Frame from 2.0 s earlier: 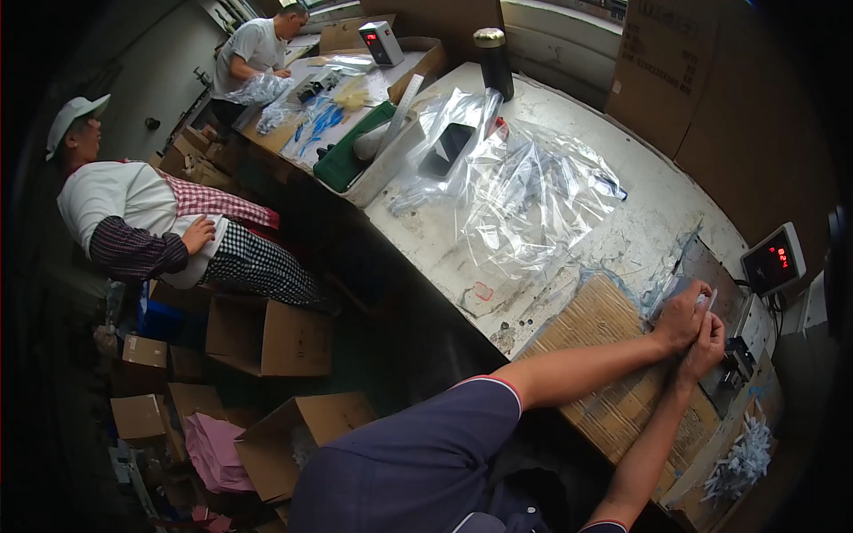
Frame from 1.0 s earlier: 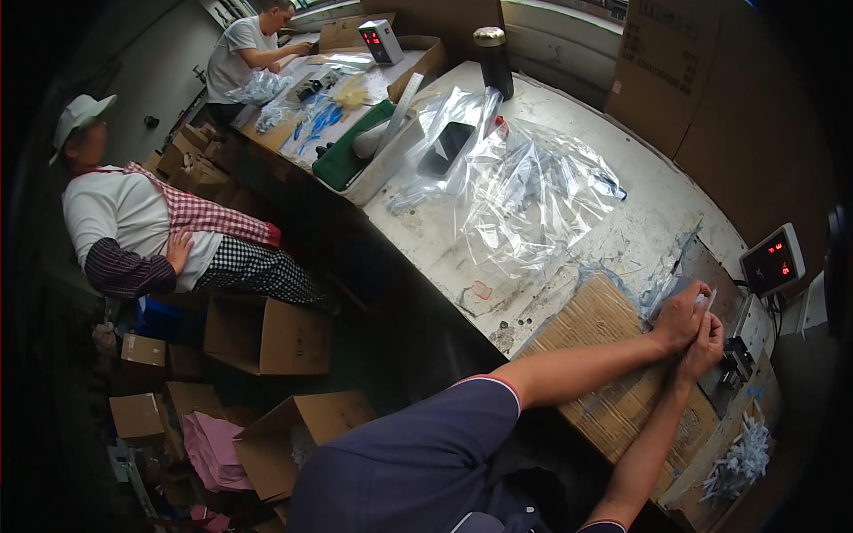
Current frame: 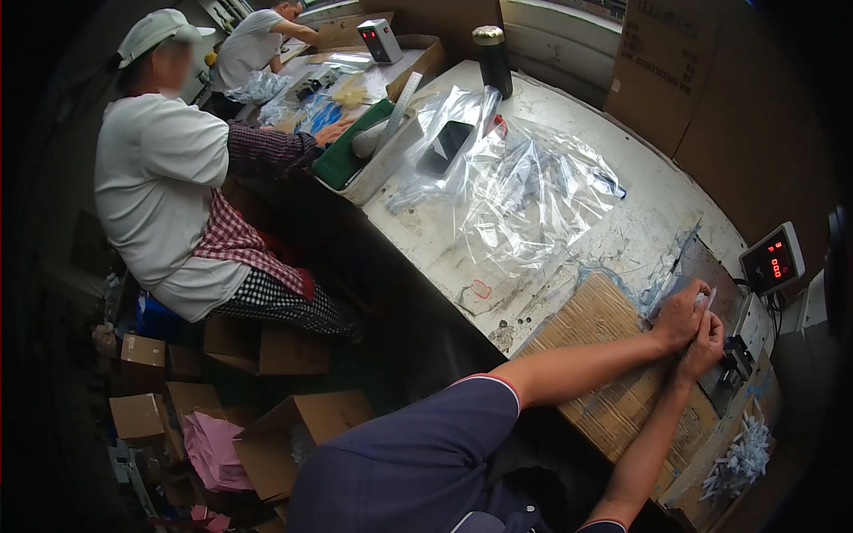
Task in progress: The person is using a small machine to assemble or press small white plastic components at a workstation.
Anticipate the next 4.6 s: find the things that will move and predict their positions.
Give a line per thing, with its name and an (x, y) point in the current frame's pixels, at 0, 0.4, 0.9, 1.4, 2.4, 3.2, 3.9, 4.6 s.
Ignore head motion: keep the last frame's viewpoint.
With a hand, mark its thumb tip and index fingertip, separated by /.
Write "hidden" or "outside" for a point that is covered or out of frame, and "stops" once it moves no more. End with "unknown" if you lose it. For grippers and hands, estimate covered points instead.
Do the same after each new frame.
handful of white plastic tubes: (700, 300) (700, 299) (699, 298) (700, 298) (685, 286) (404, 177) (410, 185) hidden
small white plastic tube: (710, 300) (710, 299) (710, 298) (711, 298) (713, 298) (692, 303) stops
left hand: (703, 298)/(702, 290) (704, 298)/(702, 289) (705, 298)/(703, 289) (704, 298)/(703, 290) (691, 285)/(691, 271) (417, 182)/(406, 171) (419, 193)/(406, 177) (409, 187)/(397, 181)
right hand: (708, 314)/(703, 313) (708, 314)/(704, 313) (708, 313)/(703, 313) (708, 314)/(703, 313) (710, 309)/(705, 311) (693, 300)/(694, 293) stops

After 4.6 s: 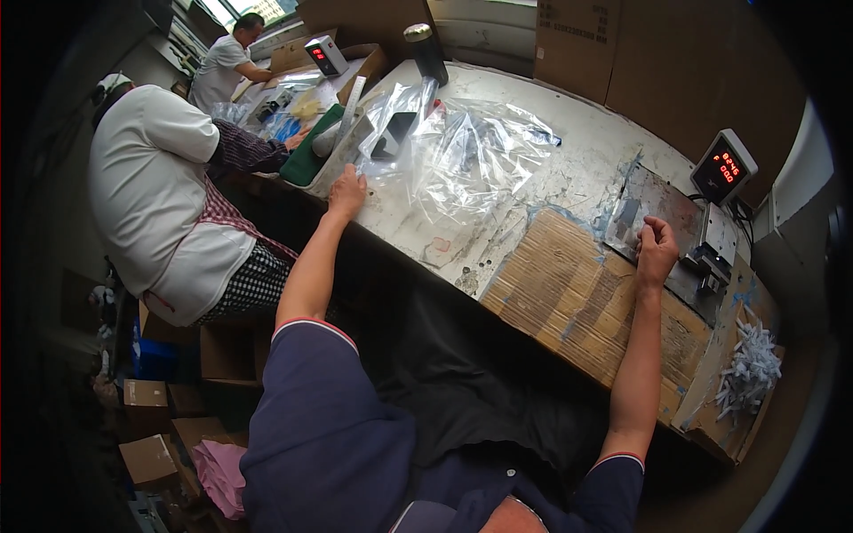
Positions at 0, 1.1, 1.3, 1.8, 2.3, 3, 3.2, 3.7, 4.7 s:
clear plastic bag: (475, 161) (469, 164) (463, 169) (479, 152) (461, 150) stops
small white plastic tube: (645, 227) (640, 224) (634, 224) (636, 226) (620, 223) (676, 282) (689, 282) (700, 282) (702, 282)
left hand: (364, 177)/(353, 174) (416, 224)/(423, 196) (422, 199)/(423, 192) (466, 134)/(463, 132) (396, 173)/(391, 165) (580, 229)/(585, 219) (667, 213)/(668, 205) (669, 219)/(669, 214) (686, 270)/(683, 255)
right hand: (646, 224)/(644, 218) (644, 224)/(641, 217) (639, 224)/(637, 216) (641, 227)/(638, 219) (625, 231)/(628, 224) (676, 293)/(676, 301) (687, 292)/(685, 303) (696, 291)/(695, 301) (700, 295)/(696, 307)

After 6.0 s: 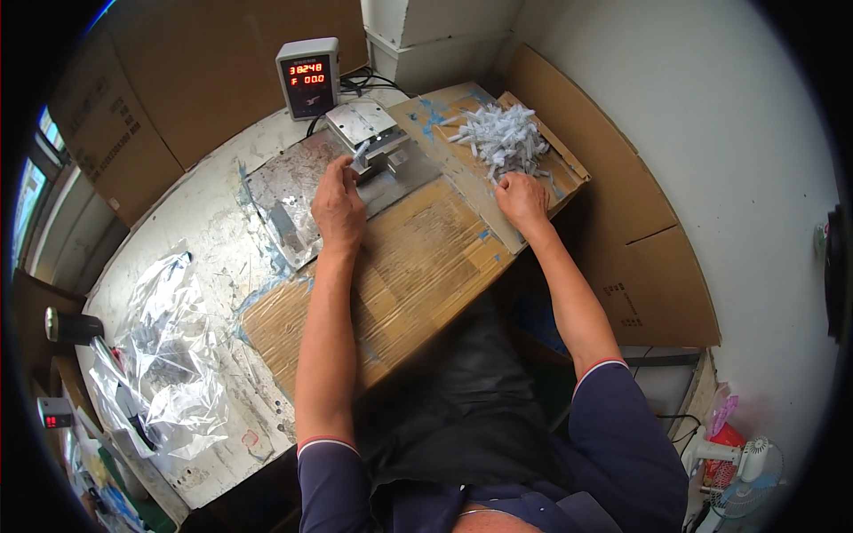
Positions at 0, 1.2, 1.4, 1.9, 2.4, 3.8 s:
small white plastic tube: (359, 155) (296, 175) (299, 177) (304, 177) (308, 181) hidden
small white plastic tube: hidden (449, 186) (449, 196) (407, 192) (389, 169) (370, 168)
left hand: (347, 169)/(349, 161) (310, 162)/(317, 159) (315, 164)/(321, 161) (319, 164)/(327, 164) (321, 169)/(330, 168) (361, 179)/(363, 171)
right hand: (498, 185)/(504, 187) (443, 194)/(446, 183) (444, 204)/(450, 198) (416, 197)/(423, 199) (392, 174)/(401, 180) (408, 163)/(412, 173)

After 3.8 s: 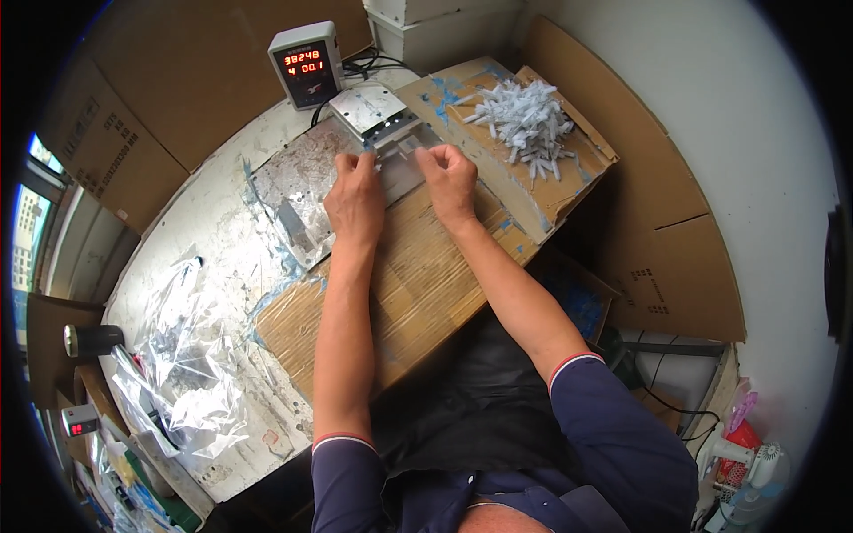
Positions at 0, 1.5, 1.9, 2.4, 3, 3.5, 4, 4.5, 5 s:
small white plastic tube: (378, 157) (332, 136) (321, 165) hidden hidden hidden hidden hidden hidden
small white plastic tube: hidden (468, 189) (453, 196) (423, 166) (399, 153) (382, 155) (364, 156) (346, 158) hidden
small white plastic tube: hidden hidden hidden hidden hidden (447, 198) (448, 192) (413, 163) (423, 147)
left hand: (370, 170)/(371, 161) (332, 157)/(335, 151) (338, 158)/(341, 150) (305, 150)/(329, 167) (311, 155)/(329, 168) (388, 169)/(362, 163) (378, 165)/(370, 162) (352, 155)/(349, 150) (389, 184)/(381, 186)
right hand: (420, 150)/(425, 160) (481, 185)/(474, 178) (462, 202)/(468, 196) (434, 176)/(440, 177) (410, 164)/(412, 168) (451, 165)/(458, 167) (461, 198)/(467, 196) (427, 174)/(432, 176) (428, 160)/(432, 164)

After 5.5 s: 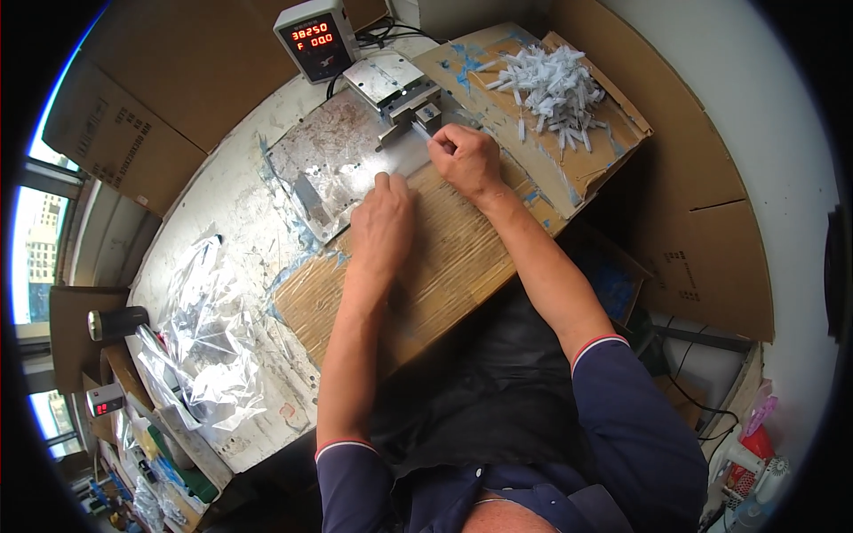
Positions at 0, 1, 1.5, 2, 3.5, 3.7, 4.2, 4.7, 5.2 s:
small white plastic tube: hidden hidden hidden (462, 158) (426, 120) (422, 119) (410, 123) (398, 127) (384, 132)
small white plastic tube: hidden hidden hidden hidden hidden hidden hidden (492, 154) (466, 164)
left hand: (415, 197)/(399, 193) (345, 145)/(339, 133) (403, 134)/(378, 129) (398, 135)/(389, 134) (356, 133)/(347, 123) (383, 128)/(369, 123) (405, 132)/(386, 124) (397, 132)/(385, 128) (396, 131)/(386, 128)
right hand: (432, 141)/(440, 146) (423, 131)/(433, 135) (467, 130)/(474, 132) (473, 170)/(481, 171) (431, 129)/(438, 134) (431, 125)/(439, 131) (506, 116)/(506, 110) (506, 146)/(495, 137) (486, 149)/(476, 137)

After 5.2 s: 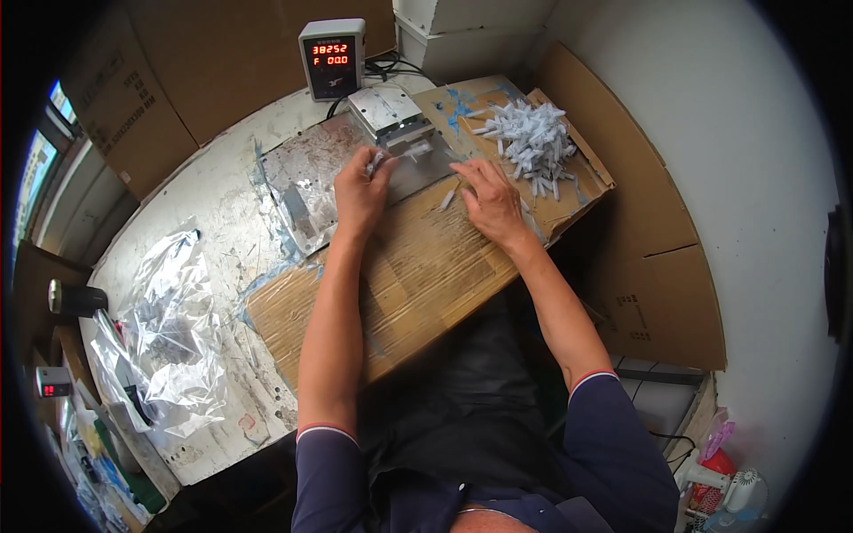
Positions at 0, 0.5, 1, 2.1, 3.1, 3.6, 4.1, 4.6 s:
small white plastic tube: (446, 200) (445, 145) (410, 160) hidden (360, 156) (354, 139) (340, 124) (379, 144)
small white plastic tube: hidden hidden hidden hidden (480, 197) (451, 179) (418, 165) (419, 150)
left hand: (389, 160)/(379, 156) (384, 154)/(378, 161) (354, 142)/(359, 154) (394, 164)/(379, 156) (369, 153)/(362, 146) (343, 145)/(347, 140) (326, 145)/(325, 134) (355, 153)/(364, 145)
right hand: (466, 188)/(459, 176) (450, 167)/(449, 169) (417, 178)/(419, 179) (475, 183)/(480, 182) (495, 197)/(487, 184) (462, 188)/(467, 185) (427, 171)/(431, 170) (422, 158)/(428, 158)

